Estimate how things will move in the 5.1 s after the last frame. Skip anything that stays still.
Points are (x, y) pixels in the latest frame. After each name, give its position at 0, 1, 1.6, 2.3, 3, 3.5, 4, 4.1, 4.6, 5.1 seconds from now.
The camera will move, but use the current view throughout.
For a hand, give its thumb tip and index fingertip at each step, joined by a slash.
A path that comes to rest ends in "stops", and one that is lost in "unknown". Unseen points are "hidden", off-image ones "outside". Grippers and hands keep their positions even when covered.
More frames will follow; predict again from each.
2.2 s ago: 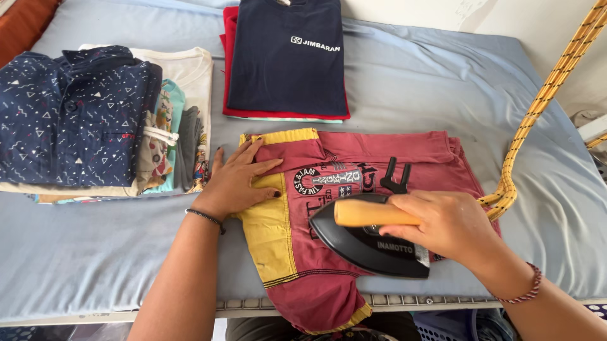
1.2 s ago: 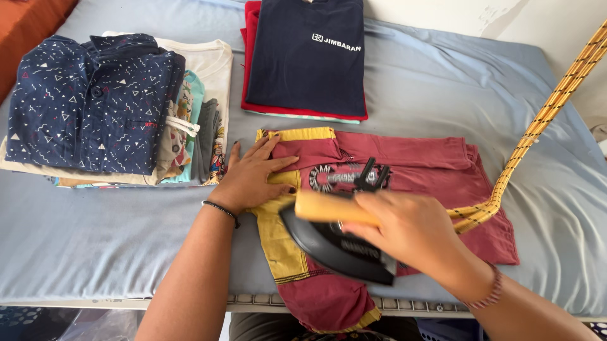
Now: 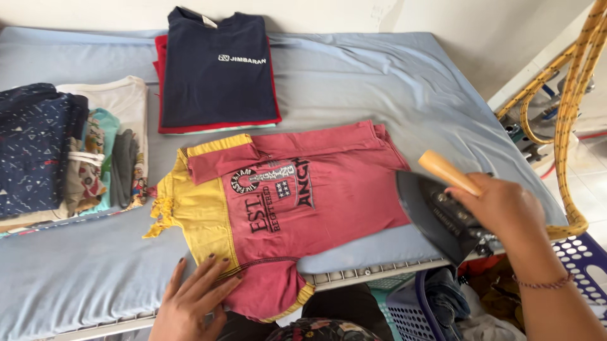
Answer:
black iron with wooden handle: (446, 210) (493, 193) stops
maroon and yellow shirt: (280, 201) (299, 199) (294, 179) (291, 176) (293, 175) (297, 180) (291, 182) (293, 183) (302, 198) (297, 197)
left hand: (218, 303)/(237, 275) (233, 288)/(244, 267) (216, 202)/(201, 180) (210, 191)/(204, 171) (211, 192)/(206, 175) (211, 214)/(209, 193) (219, 231)/(221, 210) (210, 244)/(204, 215) (227, 298)/(218, 267) (212, 301)/(207, 275)
right hand: (450, 192)/(465, 181) (424, 197)/(417, 190) (387, 159)/(393, 141) (419, 153)/(422, 149) (414, 167)/(420, 161) (418, 188)/(420, 180) (403, 174)/(407, 167) (423, 181)/(424, 174) (446, 218)/(458, 208) (397, 262)/(394, 224)

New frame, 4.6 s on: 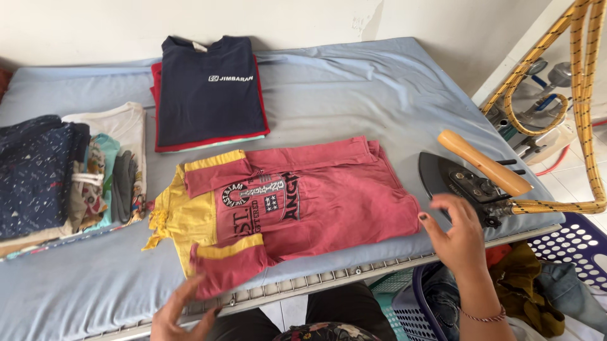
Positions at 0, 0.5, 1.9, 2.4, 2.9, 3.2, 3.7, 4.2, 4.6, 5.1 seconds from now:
maroon and yellow shirt: (285, 207) (281, 206) (282, 199) (298, 230) (304, 226) (295, 230) (291, 221) stops
left hand: (214, 307)/(204, 278) (199, 310)/(193, 286) (197, 228)/(194, 194) (214, 267)/(192, 230) (202, 227)/(205, 214) (211, 211)/(212, 192) (207, 215)/(206, 194) (201, 211)/(202, 193) stops
right hand: (420, 217)/(431, 206) (375, 263)/(371, 226) (385, 183)/(383, 169) (400, 207)/(400, 181) (257, 213)/(259, 209) (272, 202)/(272, 190) (387, 225)/(385, 196) (426, 231)/(425, 206) (438, 223)/(425, 200) (434, 210)/(425, 203)

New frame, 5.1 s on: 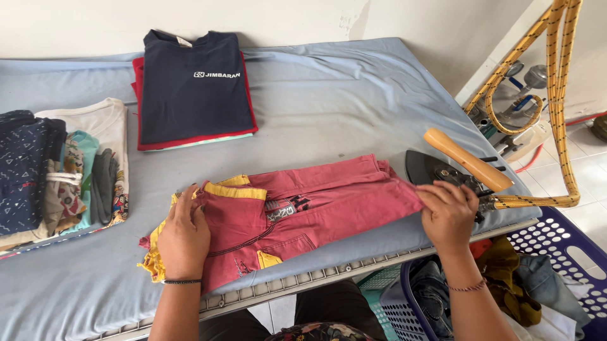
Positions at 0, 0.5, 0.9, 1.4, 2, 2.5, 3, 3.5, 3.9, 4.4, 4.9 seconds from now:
black iron with wooden handle: (455, 178) (455, 178) (455, 178) (455, 178) (455, 178) (455, 178) (455, 178) (455, 178) (453, 172) (460, 173) (407, 189)
maroon and yellow shirt: (285, 218) (290, 224) (290, 224) (301, 221) (304, 221) (307, 223) (307, 210) (277, 216) stops
left hand: (198, 210)/(195, 187) (199, 212)/(191, 189) (203, 210)/(197, 185) (206, 204)/(204, 179) (206, 204)/(205, 196) (199, 215)/(206, 198) (209, 236)/(211, 231) (227, 242)/(217, 224) (228, 244)/(216, 223) (228, 243)/(216, 224) (225, 240)/(214, 221)
right hand: (428, 202)/(420, 196) (379, 225)/(383, 189) (280, 189)/(289, 183) (261, 193)/(267, 185) (264, 195)/(264, 183) (259, 215)/(264, 204) (253, 244)/(252, 232) (268, 242)/(246, 213) (456, 168)/(468, 130) (473, 175)/(487, 142) (433, 185)/(431, 151)

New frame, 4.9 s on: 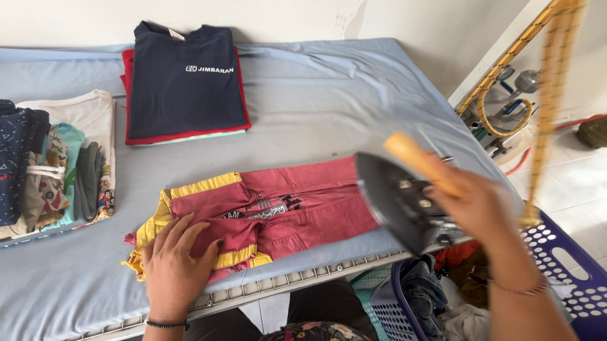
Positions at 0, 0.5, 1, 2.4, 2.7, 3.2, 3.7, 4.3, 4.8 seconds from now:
black iron with wooden handle: (408, 195) (373, 187) (350, 191) (301, 206) (277, 211) (279, 212) (274, 201) (273, 197) (268, 206)
left hand: (216, 244)/(205, 224) (213, 244)/(202, 226) (214, 244)/(204, 225) (212, 244)/(203, 228) (212, 245)/(202, 228) (213, 243)/(204, 227) (212, 245)/(203, 229) (211, 245)/(202, 229) (194, 249)/(194, 230)
right hand: (433, 191)/(432, 156) (383, 178)/(376, 143) (368, 184)/(355, 153) (325, 194)/(313, 156) (297, 199)/(281, 166) (301, 204)/(287, 165) (289, 187)/(276, 149) (288, 182)/(273, 147) (301, 193)/(293, 162)

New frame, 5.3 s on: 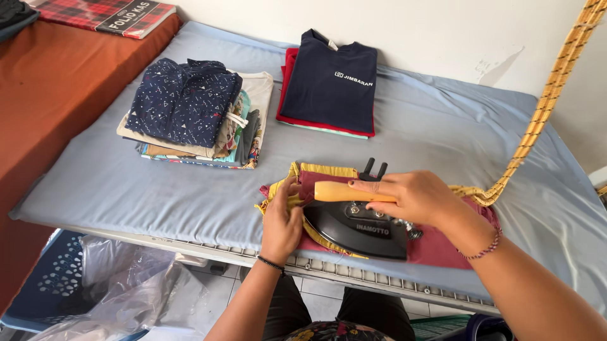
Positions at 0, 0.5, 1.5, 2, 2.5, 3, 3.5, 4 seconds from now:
black iron with wooden handle: (358, 218) (354, 225) (342, 200) (346, 206) (340, 190) (411, 196) (485, 207) (551, 217)
left hand: (296, 209)/(295, 178) (289, 207)/(286, 173) (305, 211)/(306, 186) (306, 210)/(302, 183) (307, 210)/(303, 187) stops
right hand: (369, 207)/(353, 185) (370, 219)/(352, 199) (349, 185)/(344, 155) (355, 193)/(346, 157) (348, 179)/(339, 144) (423, 184)/(416, 150) (503, 198)/(502, 165) (569, 209)/(579, 178)

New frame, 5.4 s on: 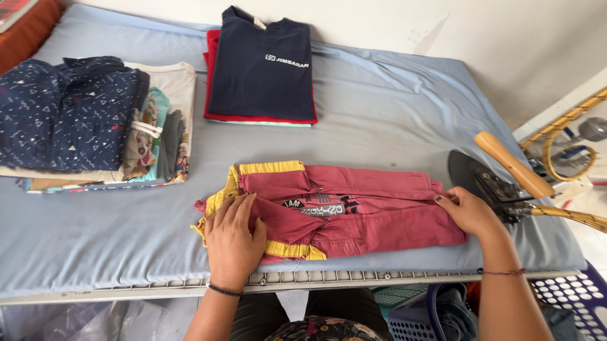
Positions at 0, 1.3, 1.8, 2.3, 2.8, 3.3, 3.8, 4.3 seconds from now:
maroon and yellow shirt: (334, 210) (288, 216) (283, 216) (291, 218) (376, 213) stops
left hand: (258, 220)/(251, 194) (234, 207)/(234, 189) (250, 214)/(235, 186) (245, 220)/(244, 193) (343, 173)/(346, 170) (357, 166)/(350, 165) (349, 166)/(334, 166) (348, 184)/(339, 181)
right hand: (439, 198)/(448, 197) (335, 149)/(331, 134) (328, 158)/(320, 151) (330, 186)/(339, 176) (428, 211)/(438, 210) (383, 166)/(381, 166) (373, 177)/(370, 170) (369, 182)/(362, 169)

